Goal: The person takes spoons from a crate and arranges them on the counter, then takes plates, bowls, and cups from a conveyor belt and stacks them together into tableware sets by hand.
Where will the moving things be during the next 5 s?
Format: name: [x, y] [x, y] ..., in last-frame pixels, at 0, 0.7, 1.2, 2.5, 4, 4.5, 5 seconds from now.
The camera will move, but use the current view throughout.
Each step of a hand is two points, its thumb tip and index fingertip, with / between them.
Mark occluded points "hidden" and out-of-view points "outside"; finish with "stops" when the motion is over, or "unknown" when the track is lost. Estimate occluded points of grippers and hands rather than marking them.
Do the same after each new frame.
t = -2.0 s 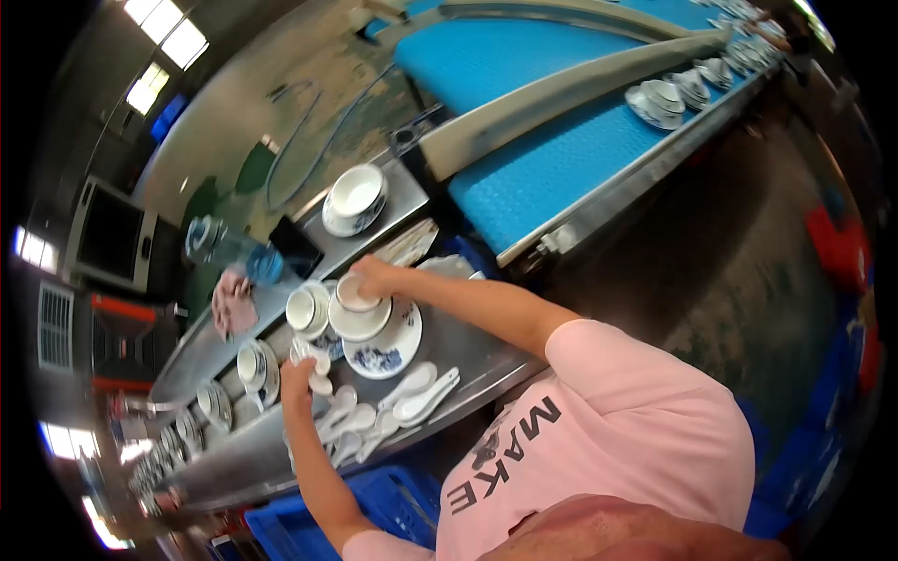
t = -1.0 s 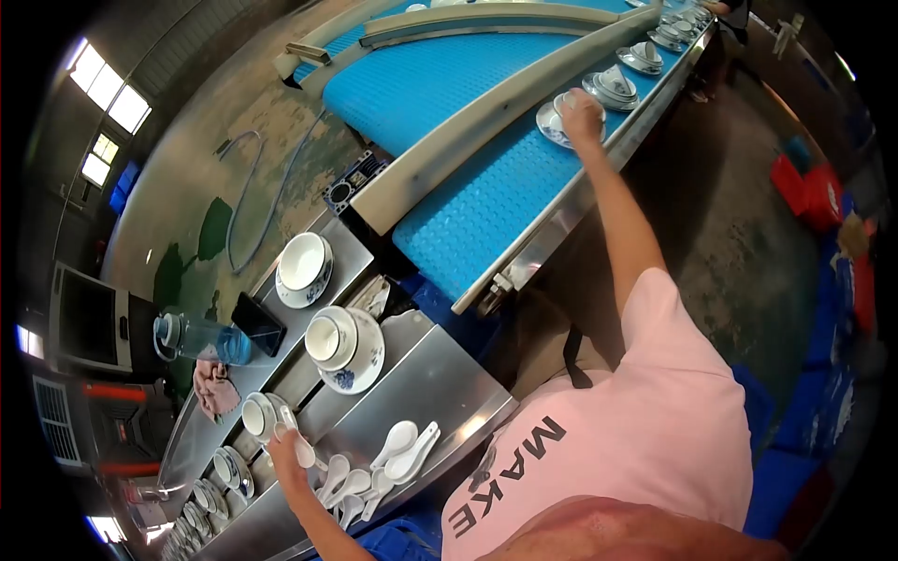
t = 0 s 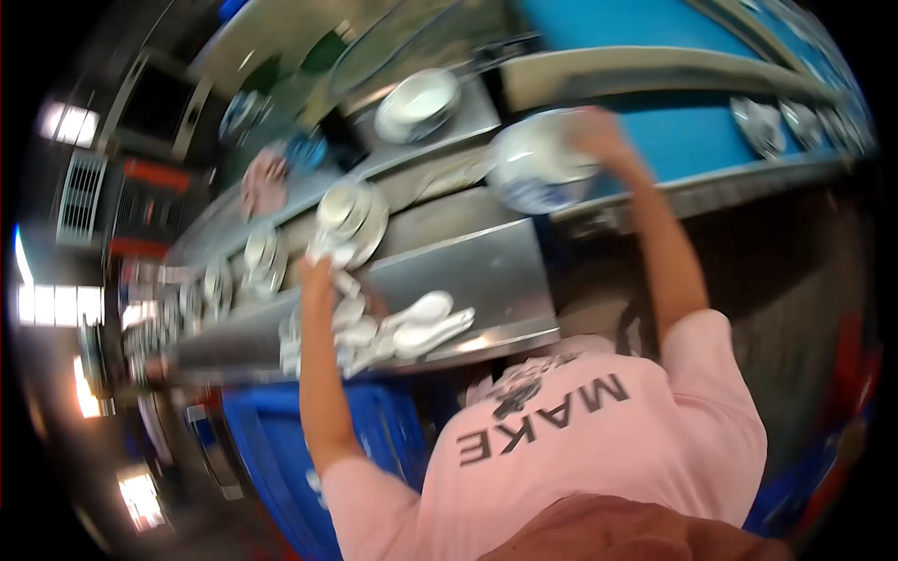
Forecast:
blue floral plate with bowls and cup: [544, 161] [244, 262] stops
white plate with bowls and cup: [759, 126] [759, 126] [733, 131] [721, 124] [721, 124] [721, 124] [698, 125]
white cup with blue rim: hidden hidden hidden [786, 51] [635, 380] [574, 461] [585, 473]
white ceramic spoon: [334, 269] [524, 184] [726, 103] [780, 148] [685, 378] [606, 453] [559, 438]
left hand: [329, 256]/[323, 246] [533, 193]/[536, 191] [734, 117]/[724, 101] [772, 126]/[757, 128] [652, 376]/[635, 372] [574, 459]/[571, 456] [577, 460]/[578, 457]
right hand: [566, 148]/[565, 130] [772, 158]/[770, 150] [779, 145]/[777, 143] [794, 49]/[793, 39] [538, 292]/[532, 277] [545, 289]/[535, 265] [714, 98]/[698, 89]

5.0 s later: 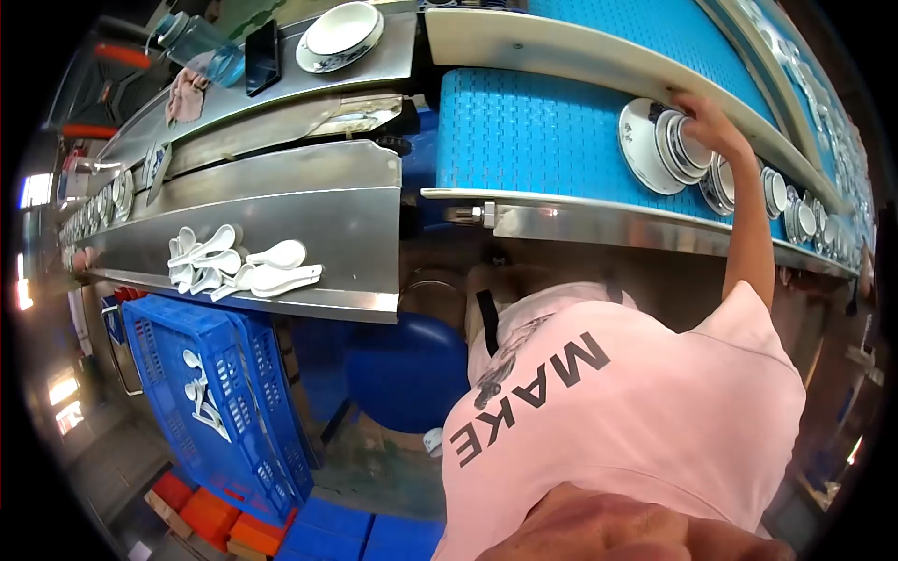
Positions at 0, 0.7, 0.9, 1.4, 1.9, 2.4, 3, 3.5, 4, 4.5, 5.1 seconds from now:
white plate with bowls and cup: [665, 146] [404, 105] [300, 128] [287, 138] stops
blue floral plate with bowls: [340, 36] [340, 36] [340, 36] [351, 34] [254, 62] [192, 156] [193, 164] stops
blue floral plate with bowls and cup: [721, 182] [721, 182] [721, 182] [721, 182] [721, 182] [721, 182] [721, 182] [590, 127] [532, 127] [355, 68] [309, 40]
white cup with blue rim: [434, 442] [244, 309] [214, 211] [218, 178] [171, 250] [173, 224] [186, 149] stops
white ceramic spoon: [396, 409] [269, 334] [231, 241] [219, 224] [194, 280] [189, 256] [181, 204] [209, 201] [143, 243] [161, 205] [154, 219]
left hand: [425, 428]/[430, 424] [235, 306]/[232, 298] [203, 210]/[204, 200] [196, 184]/[204, 176] [159, 252]/[161, 243] [160, 230]/[163, 224] [177, 185]/[181, 188] [194, 181]/[199, 181] [151, 233]/[155, 239] [152, 192]/[154, 196] [150, 205]/[153, 209]
right hand: [693, 128]/[678, 110] [417, 59]/[403, 37] [308, 88]/[297, 72] [378, 21]/[378, 1] [265, 20]/[258, 6] [188, 113]/[182, 105] [336, 66]/[324, 57] [560, 106]/[554, 86] [539, 102]/[524, 78] [347, 41]/[351, 19] [333, 36]/[348, 22]

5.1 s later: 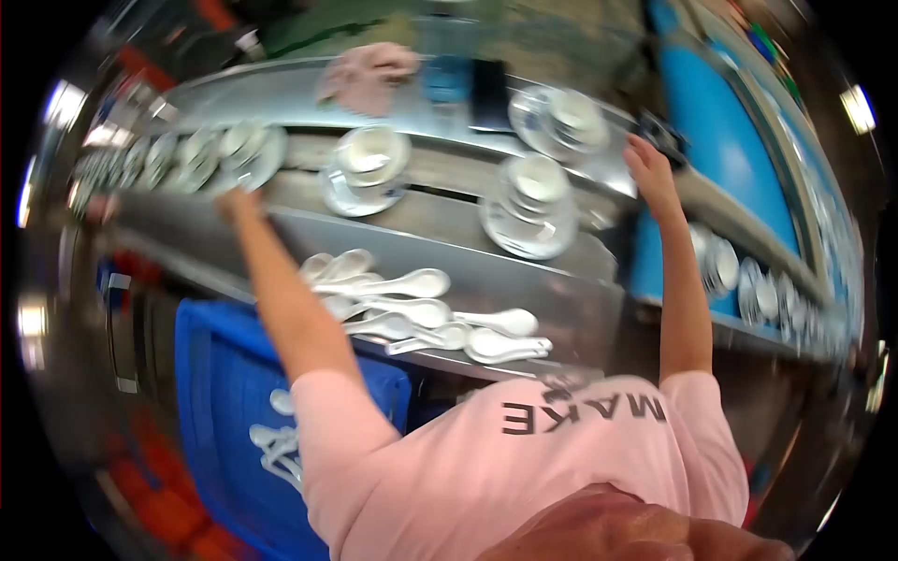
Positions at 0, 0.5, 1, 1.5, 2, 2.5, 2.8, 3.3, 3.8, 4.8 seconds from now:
blue floral plate with blue-rimmed bowls: [716, 264] [684, 256] [720, 257] [710, 264] [693, 257] [657, 242] [613, 276] [567, 306] stops
white plate with bowls and cup: [758, 293] [758, 293] [758, 293] [758, 293] [758, 293] [758, 293] [758, 293] [684, 261] [642, 244] [371, 161]
blue floral plate with bowls and cup: hidden [744, 269] [744, 269] [744, 269] [744, 269] [744, 269] [744, 269] [744, 269] [744, 269] [677, 255]
white ceramic spoon: [294, 215] [308, 238] [650, 274] [617, 289] [635, 257] [264, 193] [230, 189] hidden hidden hidden
white ceramic spoon: hidden hidden hidden hidden hidden hidden [311, 267] [313, 261] [277, 194] [271, 183]
left hand: [238, 185]/[239, 191] [297, 183]/[293, 174] [679, 247]/[670, 237] [651, 250]/[643, 250] [656, 240]/[657, 238] [269, 166]/[269, 159] [227, 187]/[231, 187] [314, 270]/[312, 257] [278, 192]/[275, 189] [387, 257]/[385, 239]
right hand: [626, 151]/[627, 139] [692, 273]/[708, 249] [709, 291]/[719, 280] [551, 305]/[553, 291] [702, 282]/[707, 263] [692, 233]/[691, 209] [655, 255]/[650, 235] [704, 251]/[704, 221] [674, 237]/[667, 218] [702, 248]/[701, 229]

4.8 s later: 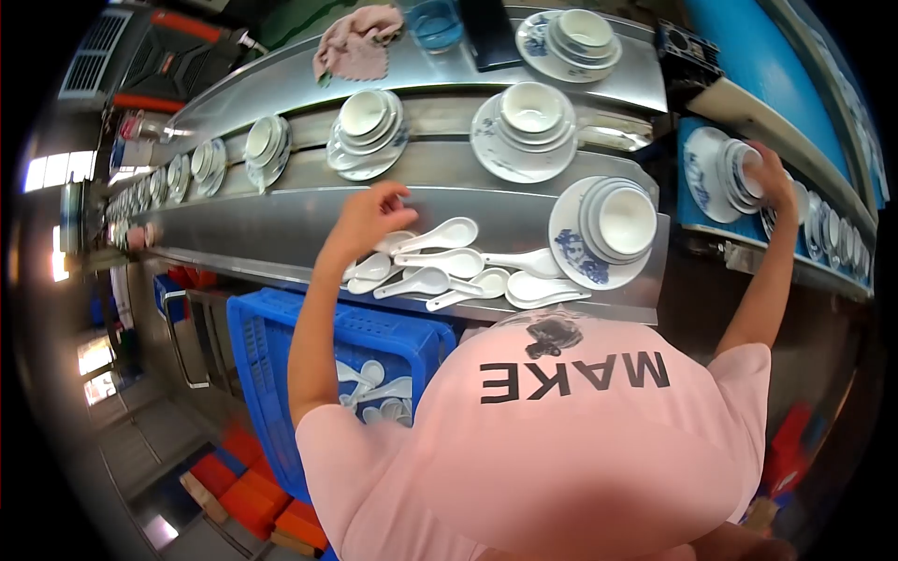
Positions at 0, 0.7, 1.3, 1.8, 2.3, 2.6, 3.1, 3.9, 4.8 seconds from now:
blue floral plate with bowls and cup: [724, 174] [497, 125] stops
blue floral plate with bowls and cup: hidden [756, 195] [737, 187] [654, 159] [617, 143] stops
blue floral plate with bowls and cup: hidden hidden hidden [781, 204] [781, 204] [758, 198] [712, 179] [607, 148] [438, 126]
blue floral plate with bowls and cup: hidden hidden hidden hidden hidden [819, 222] [819, 222] [819, 222] [741, 190]
white ceramic spoon: hidden [393, 242] [393, 242] [410, 231] [471, 154] [471, 154] [471, 154] [471, 154] hidden
white ceramic spoon: hidden hidden hidden hidden [380, 242] [383, 240] [384, 219] [436, 188] [298, 170]
left hand: [408, 214]/[404, 197] [369, 186]/[356, 171] [377, 252]/[368, 238] [394, 231]/[387, 224] [417, 187]/[419, 170] [362, 251]/[367, 226] [369, 228]/[361, 227] [407, 194]/[412, 191] [380, 266]/[376, 257]
right hand: [749, 166]/[745, 144] [778, 170]/[780, 144] [754, 175]/[751, 156] [688, 149]/[683, 130] [761, 162]/[767, 147] [778, 207]/[783, 216] [747, 189]/[747, 168] [666, 150]/[666, 129] [759, 192]/[763, 172]

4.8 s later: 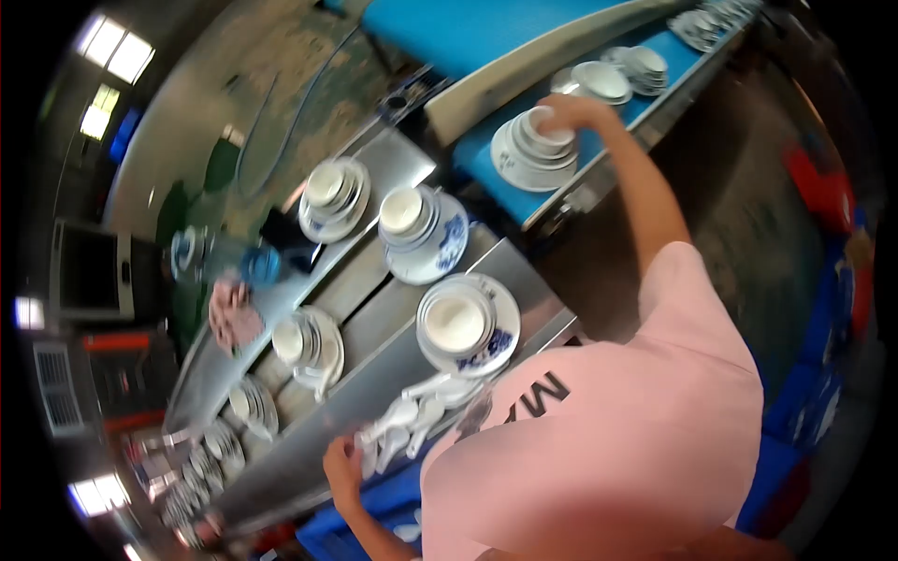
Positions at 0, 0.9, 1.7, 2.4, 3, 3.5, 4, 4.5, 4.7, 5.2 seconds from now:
blue floral plate with bowls and cup: [334, 199] [334, 199] [334, 199] [334, 199] [334, 199] [334, 199] [334, 199] [326, 204] [329, 201] [325, 228]
blue floral plate with bowls and cup: [535, 149] [435, 229] [446, 215] [446, 215] [446, 215] [320, 328] [294, 361] [267, 389] [260, 390] [223, 436]
blue floral plate with bowls: [595, 84] [595, 84] [514, 146] [412, 217] [358, 201] stops
blue floral plate with bowls and cup: [638, 69] [638, 69] [638, 69] [638, 69] [638, 69] [488, 182] [315, 328] [240, 406] stops
white ceramic spoon: [365, 440] [331, 356] [328, 366] [328, 366] [328, 366] [328, 366] hidden hidden hidden hidden
white ceramic spoon: hidden [368, 460] [368, 460] [365, 448] [333, 376] [311, 380] [287, 395] [242, 413] [242, 413] hidden
left hand: [359, 451]/[352, 447] [327, 360]/[319, 345] [321, 436]/[311, 425] [372, 455]/[361, 448] [334, 359]/[335, 352] [312, 358]/[305, 349] [295, 391]/[283, 385] [310, 393]/[302, 395] [298, 400]/[295, 403] [384, 421]/[381, 415]
right hand: [545, 132]/[537, 110] [450, 188]/[443, 170] [543, 113]/[525, 96] [459, 164]/[448, 146] [445, 155]/[442, 144] [537, 139]/[529, 128] [366, 249]/[354, 238] [331, 181]/[331, 167] [337, 183]/[329, 165] [347, 193]/[335, 181]

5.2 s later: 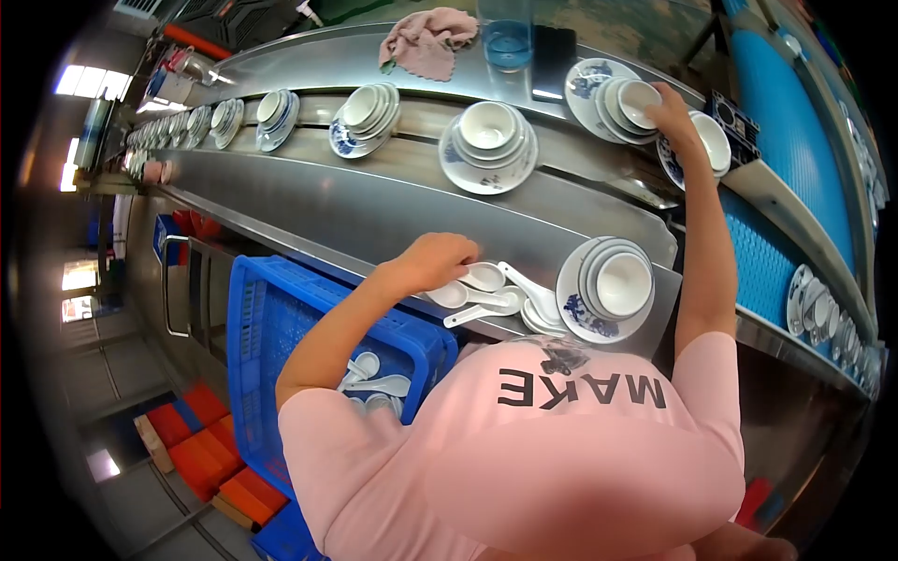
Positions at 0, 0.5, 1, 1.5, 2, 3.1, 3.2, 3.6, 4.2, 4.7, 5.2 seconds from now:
blue floral plate with bowls and cup: [613, 101] [576, 162] [351, 125] stops
blue floral plate with bowls: [700, 149] [700, 149] [700, 149] [700, 149] [730, 221] [651, 201] [616, 186] [407, 122] stops
blue floral plate with bowls and cup: [804, 300] [804, 300] [804, 300] [780, 279] [770, 273] [672, 194] [677, 194] [627, 194] [604, 179] stops
blue floral plate with bowls and cup: hidden hidden hidden hidden [763, 266] [763, 266] [763, 266] [763, 266] [763, 266] [703, 234] [646, 200]
white ceramic spoon: [477, 275] [437, 169] [367, 127] [307, 96] hidden hidden hidden hidden hidden hidden hidden
white ceramic spoon: [456, 295] [456, 295] [456, 295] [456, 295] [456, 295] [456, 295] [456, 295] [456, 295] [348, 186] hidden hidden
white ceramic spoon: hidden hidden hidden hidden hidden [460, 289] [460, 289] [460, 289] [460, 289] [461, 289] [352, 141]
left hand: [466, 270]/[467, 262] [449, 176]/[446, 168] [384, 165]/[381, 160] [332, 113]/[331, 101] [694, 187]/[684, 163] [542, 153]/[542, 159] [512, 146]/[515, 155] [449, 131]/[441, 129] [343, 204]/[346, 214] [436, 262]/[435, 250] [360, 147]/[354, 133]
right hand: [650, 107]/[647, 86] [623, 153]/[613, 131] [717, 184]/[715, 172] [805, 277]/[807, 278] [779, 276]/[789, 277] [712, 216]/[722, 200] [716, 213]/[724, 196] [674, 197]/[673, 169] [772, 238]/[774, 226] [733, 243]/[735, 223] [712, 282]/[705, 263]

